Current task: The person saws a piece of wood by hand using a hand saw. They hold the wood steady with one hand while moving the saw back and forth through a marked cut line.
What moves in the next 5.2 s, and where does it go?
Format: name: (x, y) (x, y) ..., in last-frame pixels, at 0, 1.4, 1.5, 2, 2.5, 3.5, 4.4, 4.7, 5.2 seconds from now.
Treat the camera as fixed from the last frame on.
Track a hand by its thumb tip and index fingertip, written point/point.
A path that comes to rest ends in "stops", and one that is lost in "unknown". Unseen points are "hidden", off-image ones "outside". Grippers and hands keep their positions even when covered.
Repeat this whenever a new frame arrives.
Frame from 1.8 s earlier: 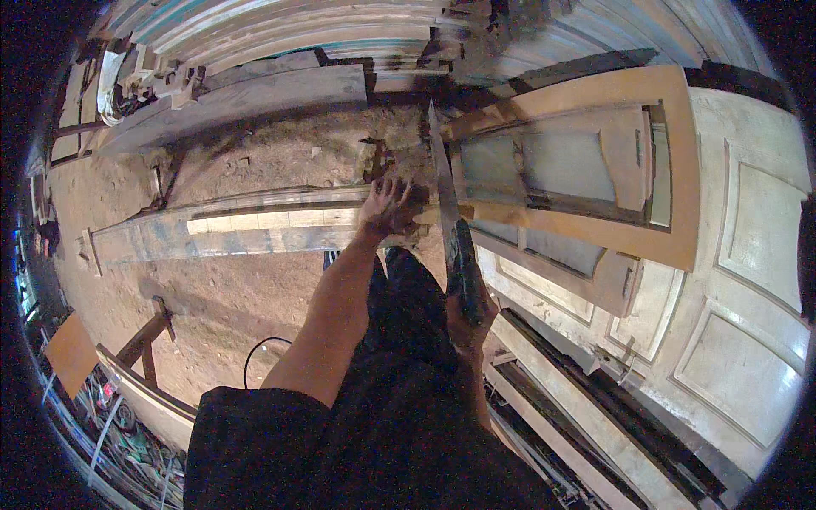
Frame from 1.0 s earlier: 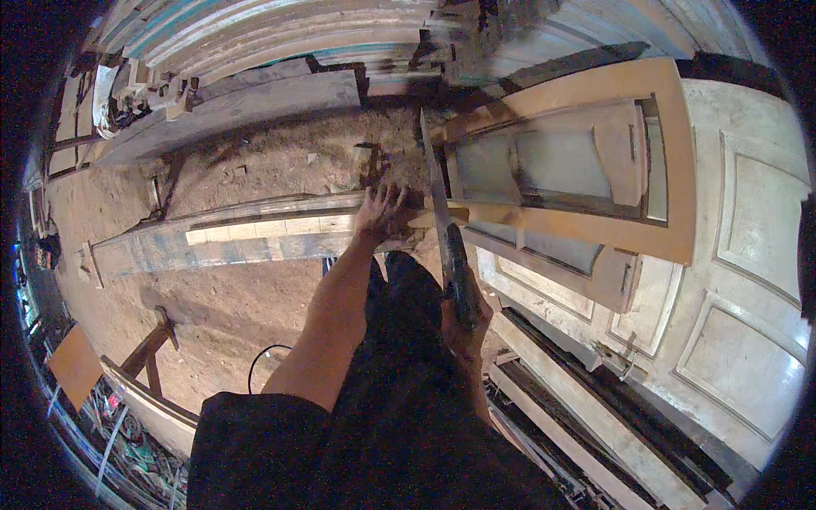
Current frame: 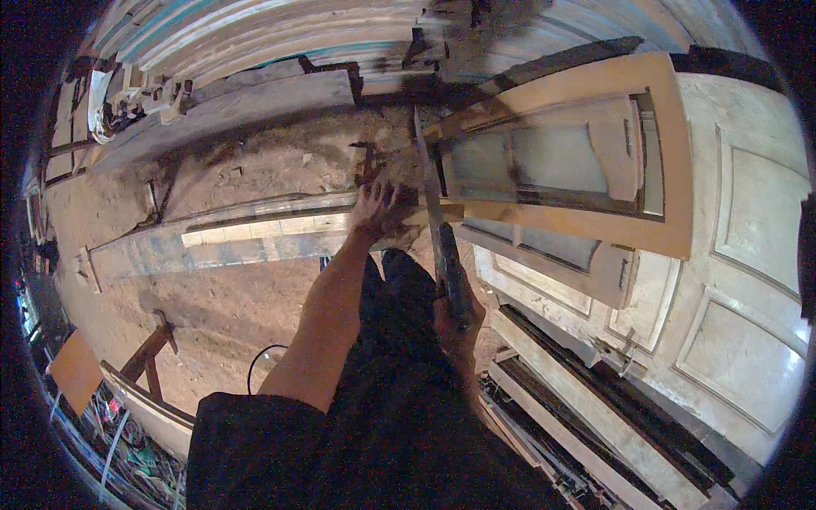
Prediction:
hand saw with dark handle: (441, 229) (446, 252) (453, 250) (447, 257) (448, 255) (447, 224) (448, 222) (448, 224) (442, 211)
right hand: (442, 299)/(460, 266) (444, 329)/(462, 290) (447, 329)/(467, 291) (443, 336)/(461, 300) (445, 330)/(463, 297) (451, 293)/(466, 262) (450, 292)/(464, 259) (448, 292)/(466, 260) (445, 277)/(459, 245)

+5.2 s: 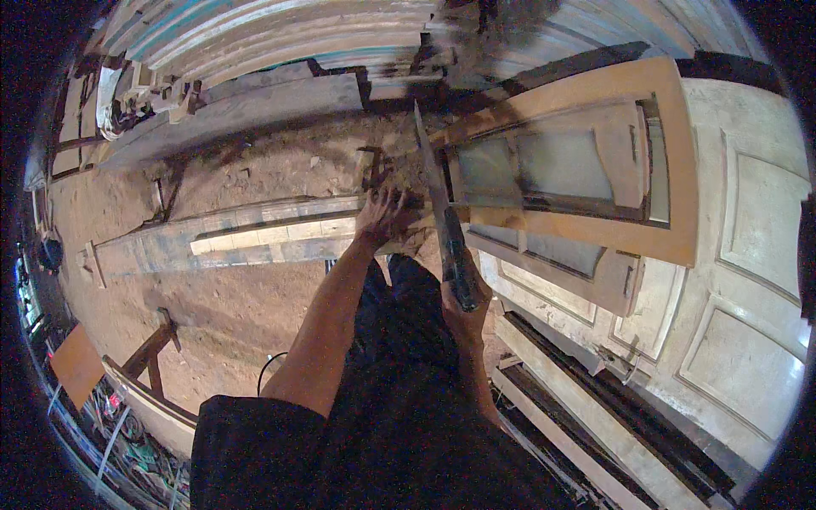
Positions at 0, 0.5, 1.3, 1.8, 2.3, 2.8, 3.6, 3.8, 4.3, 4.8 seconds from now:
hand saw with dark handle: (445, 214) (445, 214) (444, 210) (444, 213) (442, 212) (444, 217) (441, 214) (447, 249) (444, 253) (441, 234)
right hand: (447, 281)/(462, 248) (450, 278)/(463, 247) (443, 282)/(461, 252) (437, 282)/(458, 251) (441, 286)/(454, 255) (437, 293)/(457, 258) (442, 294)/(461, 255) (448, 328)/(468, 294) (446, 330)/(464, 298) (437, 319)/(463, 285)

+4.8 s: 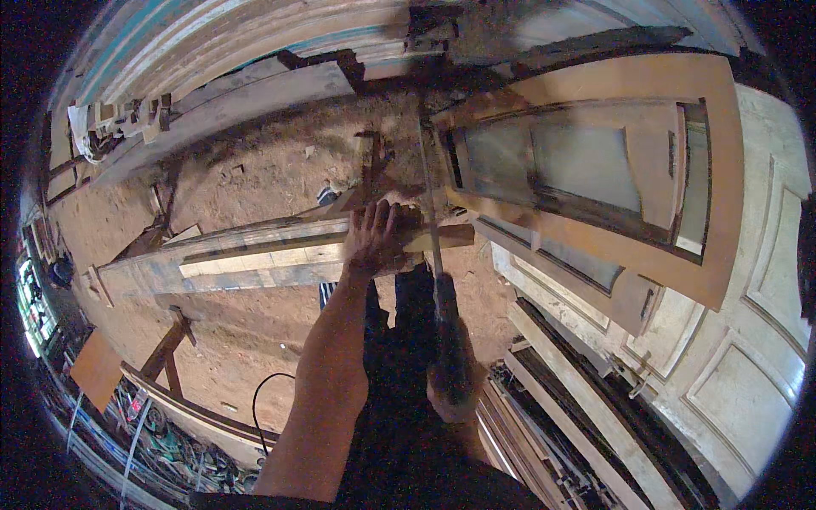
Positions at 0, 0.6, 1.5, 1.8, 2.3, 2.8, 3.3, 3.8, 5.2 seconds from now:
hand saw with dark handle: (439, 266) (444, 272) (447, 277) (432, 271) (432, 256) (440, 257) (444, 269) (443, 283) (438, 264)
right hand: (434, 362)/(462, 327) (437, 363)/(461, 330) (442, 363)/(469, 335) (426, 368)/(447, 333) (425, 351)/(452, 308) (436, 341)/(458, 303) (442, 360)/(462, 319) (434, 355)/(471, 320) (427, 366)/(454, 327)

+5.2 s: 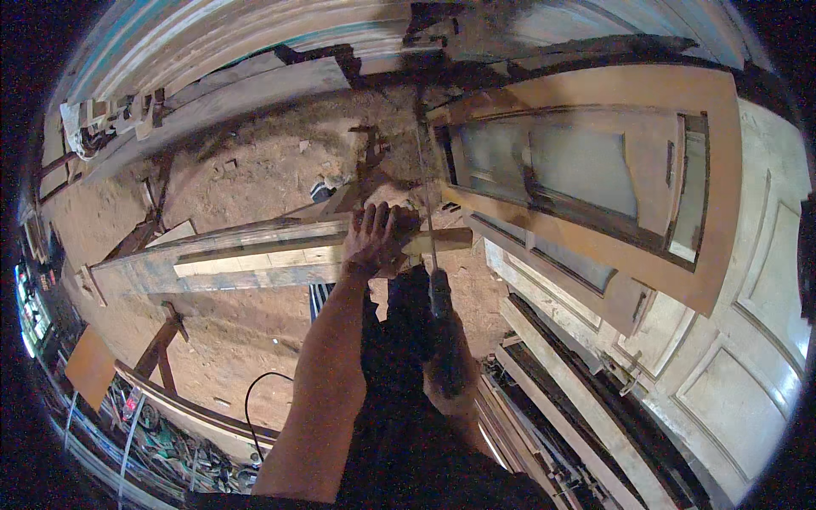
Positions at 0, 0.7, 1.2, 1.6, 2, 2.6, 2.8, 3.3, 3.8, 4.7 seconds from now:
hand saw with dark handle: (435, 265) (442, 301) (434, 292) (442, 306) (443, 320) (435, 228) (446, 298) (441, 290) (438, 266) (437, 260)
left hand: (397, 251)/(392, 206) (392, 248)/(388, 203) (385, 245)/(382, 200) (382, 234)/(380, 198) (381, 246)/(379, 200) (396, 251)/(387, 204) (397, 252)/(391, 208) (398, 249)/(392, 204) (406, 247)/(393, 204) (398, 251)/(393, 204)
right hand: (425, 366)/(451, 327) (430, 386)/(455, 342) (425, 388)/(455, 340) (424, 388)/(459, 341) (435, 402)/(463, 357) (432, 325)/(449, 285) (444, 372)/(461, 337) (436, 371)/(456, 337) (432, 344)/(451, 312) (428, 354)/(449, 326)

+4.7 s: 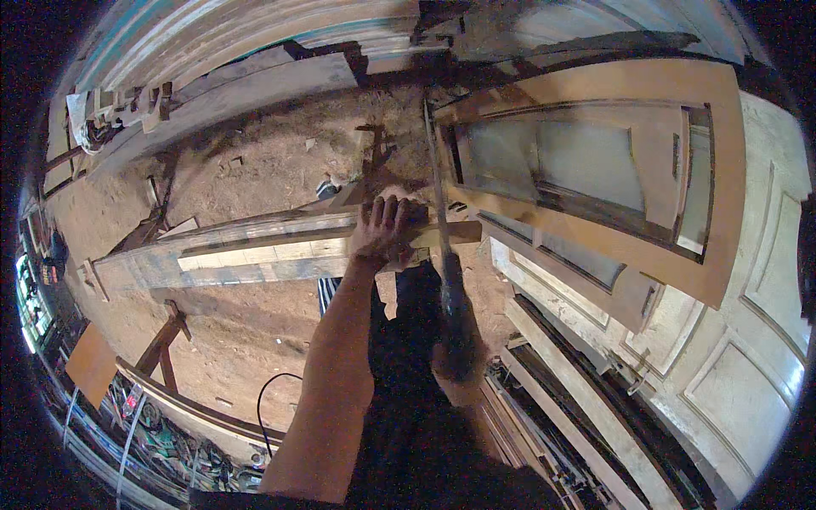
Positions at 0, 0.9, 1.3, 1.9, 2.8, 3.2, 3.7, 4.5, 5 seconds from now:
hand saw with dark handle: (447, 252) (437, 245) (440, 248) (456, 304) (460, 316) (457, 320) (464, 327) (462, 299) (455, 290)
left hand: (407, 246)/(403, 198) (400, 240)/(394, 194) (389, 233)/(386, 192) (387, 224)/(385, 189) (382, 223)/(386, 194) (395, 228)/(387, 191) (404, 248)/(396, 197) stops
right hand: (437, 348)/(459, 320) (428, 354)/(454, 308) (425, 361)/(457, 309) (432, 379)/(471, 324) (432, 394)/(473, 342) (438, 383)/(473, 334) (455, 396)/(481, 356) (461, 368)/(478, 340) (447, 375)/(467, 345)

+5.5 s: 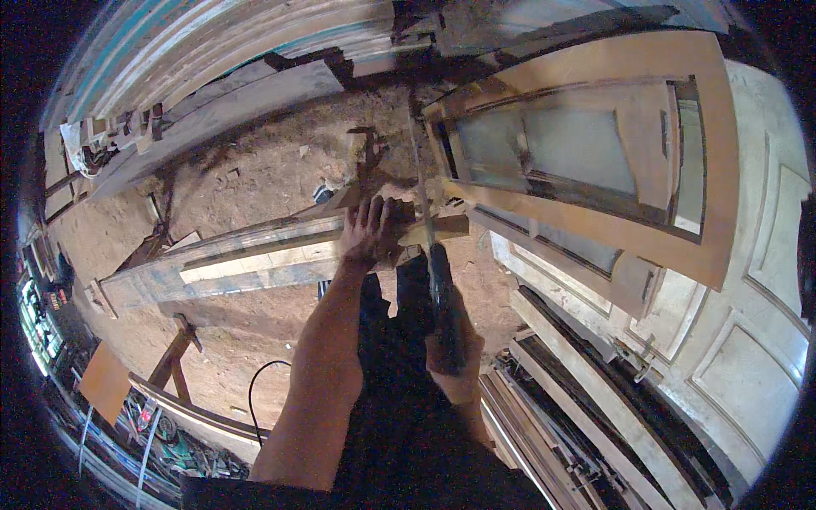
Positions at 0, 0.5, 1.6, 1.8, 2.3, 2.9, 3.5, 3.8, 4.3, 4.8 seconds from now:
hand saw with dark handle: (432, 242) (438, 256) (442, 252) (429, 244) (449, 276) (452, 290) (438, 231) (448, 291) (451, 304) (457, 303)
left hand: (397, 242)/(387, 198) (400, 245)/(395, 199) (401, 242)/(392, 195) (400, 244)/(394, 199) (398, 244)/(391, 199) (405, 247)/(396, 197) (400, 242)/(391, 199) (400, 239)/(391, 198) (403, 235)/(394, 193) (360, 242)/(332, 208)
right hand: (436, 338)/(450, 301) (435, 351)/(460, 309) (443, 362)/(461, 322) (433, 340)/(452, 304) (445, 361)/(465, 332) (453, 376)/(476, 343) (435, 321)/(457, 286) (445, 379)/(468, 349) (446, 398)/(472, 366) (455, 372)/(477, 343)

